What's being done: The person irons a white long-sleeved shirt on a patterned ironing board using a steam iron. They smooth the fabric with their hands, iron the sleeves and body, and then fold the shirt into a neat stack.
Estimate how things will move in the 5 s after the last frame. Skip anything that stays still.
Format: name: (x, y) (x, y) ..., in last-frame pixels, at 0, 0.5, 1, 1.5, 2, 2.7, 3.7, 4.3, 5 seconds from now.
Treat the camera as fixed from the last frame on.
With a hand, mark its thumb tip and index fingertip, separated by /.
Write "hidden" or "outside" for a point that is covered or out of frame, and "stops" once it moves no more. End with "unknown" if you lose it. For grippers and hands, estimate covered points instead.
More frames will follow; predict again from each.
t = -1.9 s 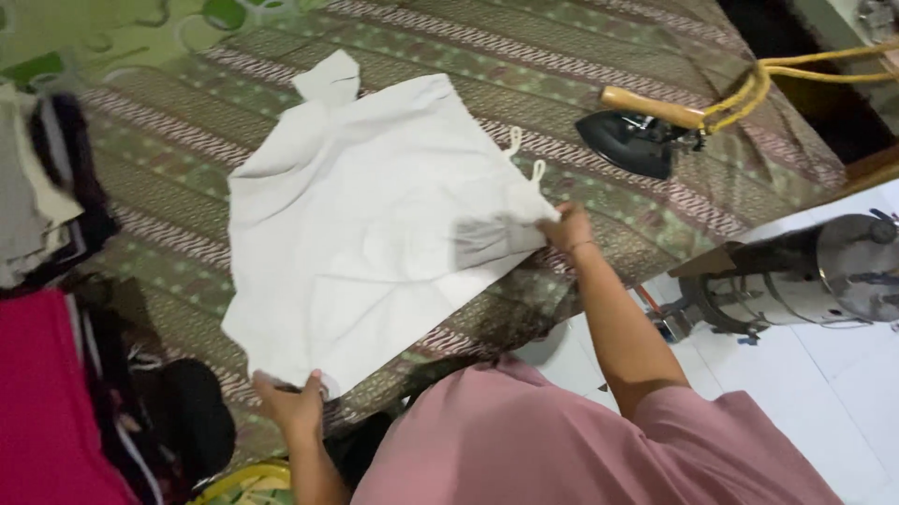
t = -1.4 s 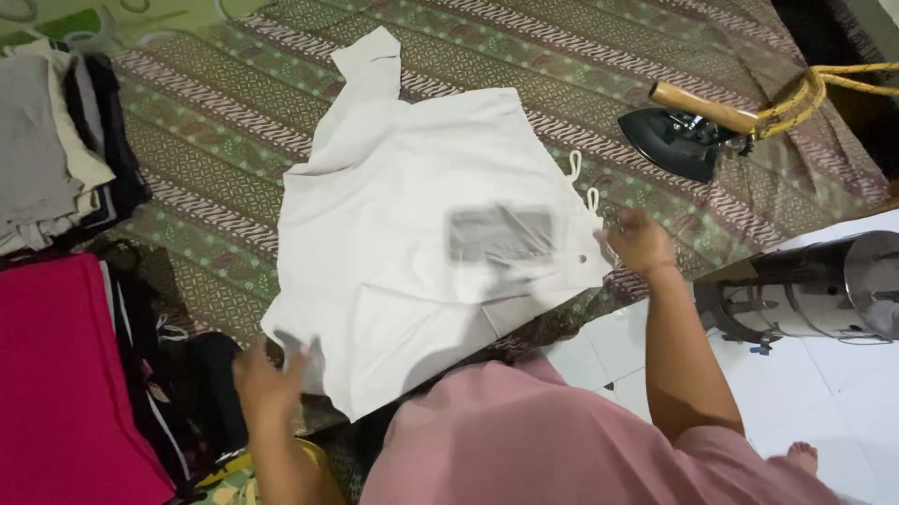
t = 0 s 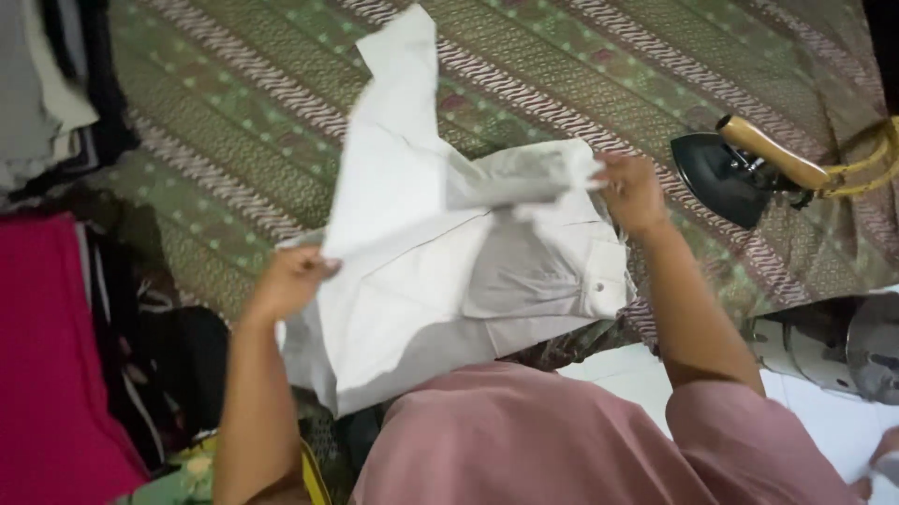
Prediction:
white long-sleeved shirt: (442, 260) (429, 279) (443, 281) (410, 287) (440, 277) (420, 279) (419, 259) (418, 268) (415, 273)
left hand: (335, 267)/(336, 267) (362, 298)/(353, 288) (372, 306)/(366, 293) (296, 309)/(326, 268) (287, 244)/(270, 243) (240, 233)/(235, 238) (471, 234)/(456, 200) (318, 208)/(286, 197) (239, 221)/(229, 211)
right hand: (599, 185)/(588, 179) (442, 155)/(442, 137) (422, 96)/(427, 103) (608, 226)/(584, 179) (601, 216)/(606, 202) (541, 176)/(564, 165) (549, 184)/(562, 156) (507, 198)/(531, 160) (562, 183)/(564, 163)

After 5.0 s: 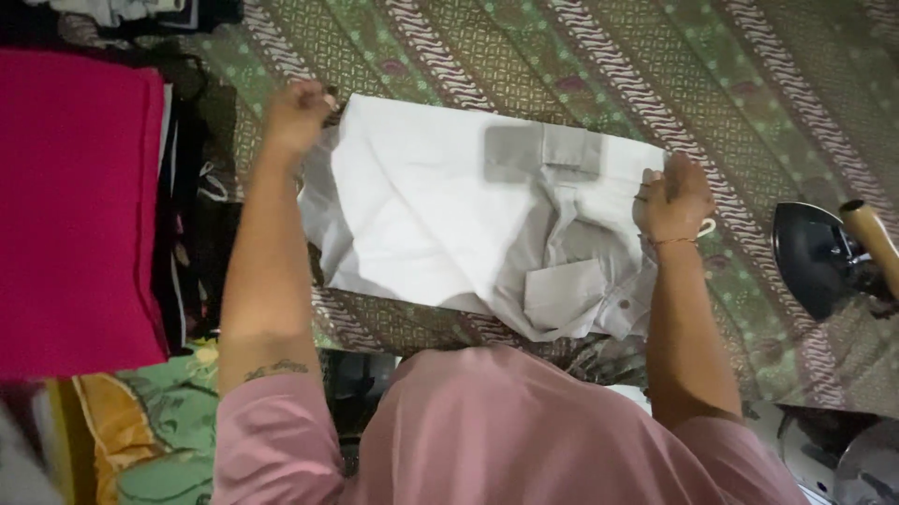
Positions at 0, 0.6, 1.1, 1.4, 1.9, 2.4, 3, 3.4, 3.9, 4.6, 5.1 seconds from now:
white long-sleeved shirt: (485, 217) (475, 224) (478, 222) (482, 221) (474, 209) (485, 217) (503, 224) (519, 227) (515, 215) (509, 234) (485, 231)
black steam iron with wooden handle: (826, 257) (826, 257) (826, 257) (826, 257) (826, 257) (826, 257) (826, 257) (877, 269) (844, 194) (682, 221) (650, 220)
left hand: (329, 106)/(322, 93) (353, 111)/(346, 112) (473, 148)/(457, 106) (470, 168)/(449, 128) (541, 210)/(550, 192) (545, 217)/(553, 205) (567, 243)/(566, 223) (573, 244)/(577, 224) (574, 237)/(565, 224) (549, 231)/(542, 234) (480, 265)/(477, 262)
right hand: (662, 180)/(672, 160) (620, 180)/(641, 160) (600, 179)/(637, 146) (602, 207)/(651, 165) (695, 247)/(719, 235) (645, 215)/(650, 216) (642, 222)/(653, 202) (826, 247)/(831, 230) (771, 153)/(753, 126) (620, 163)/(607, 160) (604, 164)/(589, 156)

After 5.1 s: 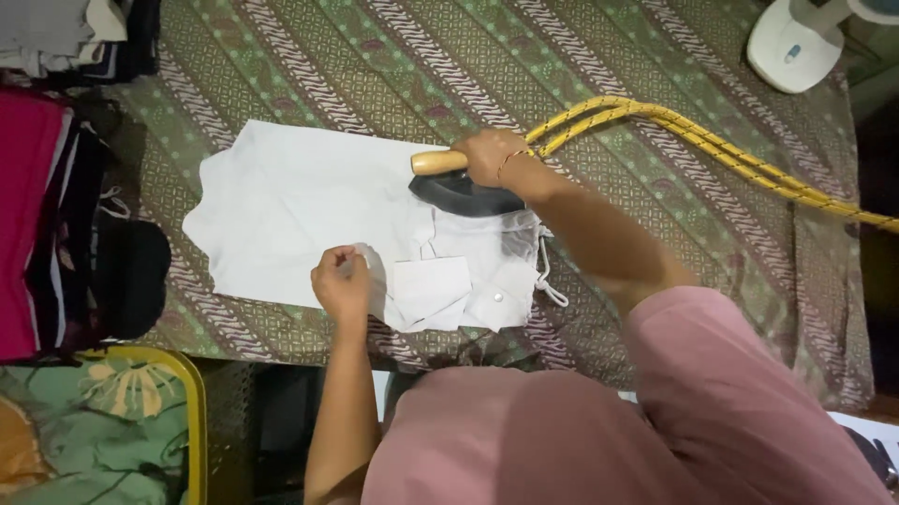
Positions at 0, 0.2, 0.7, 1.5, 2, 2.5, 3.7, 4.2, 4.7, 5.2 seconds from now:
white long-sleeved shirt: (365, 227) (351, 226) (356, 229) (363, 217) (368, 210) (396, 217) (349, 203) (354, 208) (347, 219) (356, 223)
black steam iron with wooden handle: (468, 185) (452, 168) (396, 165) (294, 134) (322, 139) (359, 137) (467, 160) (481, 121) (495, 119) (495, 119)
left hand: (359, 259)/(353, 254) (325, 267)/(322, 263) (294, 269)/(281, 256) (323, 271)/(319, 254) (221, 159)/(208, 149) (246, 147)/(239, 159) (389, 267)/(373, 239) (398, 283)/(394, 276) (433, 289)/(431, 270) (331, 307)/(360, 247)
right hand: (472, 164)/(461, 159) (460, 144)/(453, 140) (399, 136)/(400, 133) (294, 105)/(292, 104) (318, 108)/(314, 108) (348, 96)/(340, 99) (476, 134)/(467, 125) (497, 93)/(489, 76) (460, 307)/(466, 277) (495, 361)/(502, 314)

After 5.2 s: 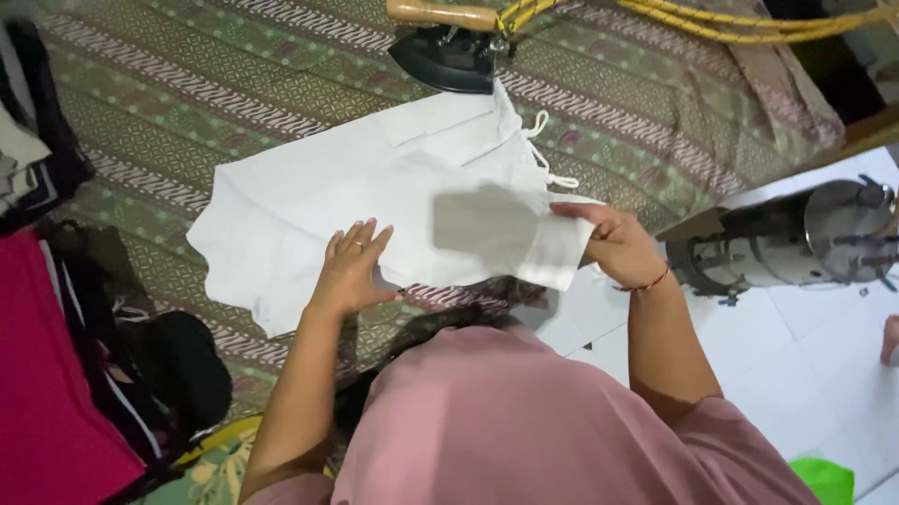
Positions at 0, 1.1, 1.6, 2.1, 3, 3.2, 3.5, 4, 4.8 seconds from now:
white long-sleeved shirt: (379, 203) (359, 219) (366, 215) (367, 206) (365, 200) (367, 203) (365, 203) (369, 209) (370, 210)
left hand: (394, 298)/(389, 231) (401, 288)/(388, 253) (335, 263)/(345, 250) (337, 233)/(329, 238) (429, 233)/(416, 192) (434, 235)/(418, 189) (430, 235)/(416, 193) (365, 250)/(352, 239) (343, 222)/(337, 195)
right hand: (575, 247)/(557, 205) (557, 175)/(564, 163) (591, 214)/(583, 207) (517, 136)/(523, 126) (432, 162)/(458, 119) (431, 162)/(457, 115) (431, 163)/(454, 123) (493, 195)/(501, 187) (483, 180)/(484, 177)

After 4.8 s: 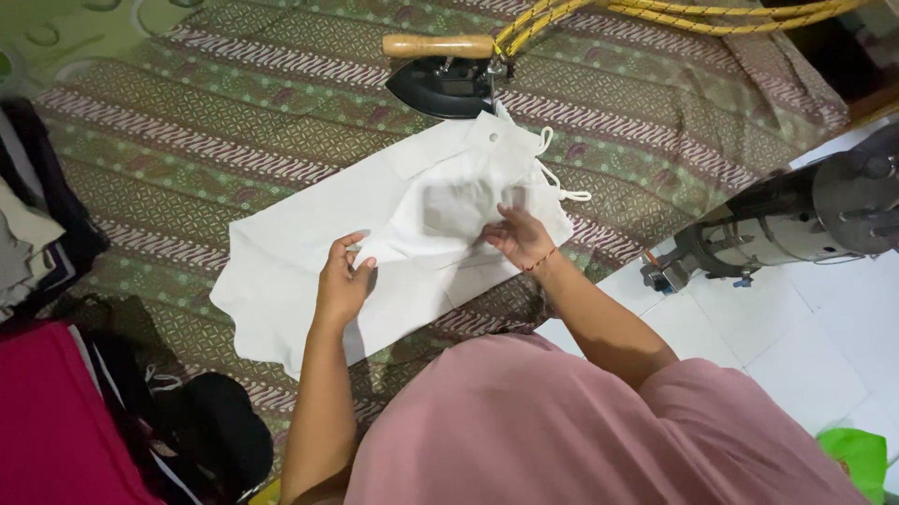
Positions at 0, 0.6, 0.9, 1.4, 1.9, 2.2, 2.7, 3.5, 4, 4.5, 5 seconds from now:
white long-sleeved shirt: (393, 245) (391, 241) (379, 243) (389, 235) (372, 230) (370, 219) (384, 209) (395, 206) stops
black steam iron with wooden handle: (444, 81) (444, 81) (444, 81) (444, 81) (444, 81) (444, 81) (444, 81) (474, 51) (495, 53) (477, 191) (478, 198)
left hand: (371, 263)/(362, 237) (372, 277)/(364, 255) (362, 269)/(342, 254) (259, 206)/(233, 231) (242, 215)/(230, 222) (327, 211)/(303, 194) (371, 217)/(326, 202) (395, 263)/(361, 246) (392, 277)/(374, 276) (389, 278)/(377, 282) (385, 285)/(377, 282)
right hand: (503, 203)/(503, 200) (502, 223)/(502, 215) (522, 202)/(520, 186) (462, 211)/(466, 180) (450, 199)/(466, 167) (433, 214)/(453, 164) (457, 145)/(469, 96) (481, 17)/(475, 9) (516, 19)/outside (489, 161)/(484, 157) (489, 164)/(483, 164)

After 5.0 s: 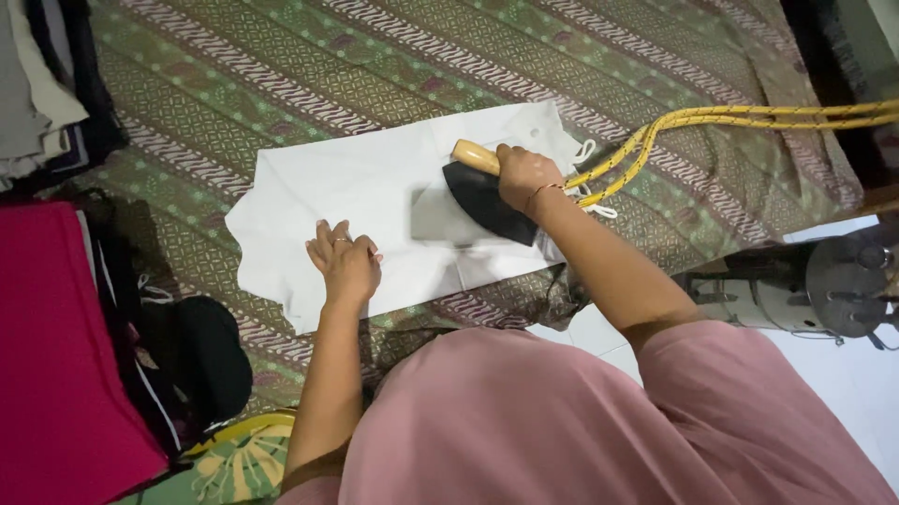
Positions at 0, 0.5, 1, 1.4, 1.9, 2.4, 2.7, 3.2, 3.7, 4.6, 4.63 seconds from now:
black steam iron with wooden handle: (492, 196) (451, 209) (436, 220) (402, 200) (384, 200) (368, 204) (366, 200) (444, 150) (437, 150) (336, 149) (339, 149)
left hand: (378, 259)/(372, 254) (354, 261)/(348, 249) (293, 254)/(282, 247) (285, 248)/(274, 242) (281, 248)/(267, 242) (285, 254)/(270, 249) (288, 253)/(261, 261) (323, 282)/(292, 275) (325, 303)/(310, 273) (318, 295)/(302, 269) (317, 296)/(302, 268)
right hand: (512, 166)/(505, 164) (443, 181)/(450, 178) (429, 194)/(430, 188) (402, 170)/(393, 165) (374, 164)/(366, 161) (364, 172)/(348, 163) (355, 168)/(348, 164) (443, 119)/(435, 109) (429, 113)/(423, 117) (321, 108)/(310, 109) (327, 110)/(314, 111)

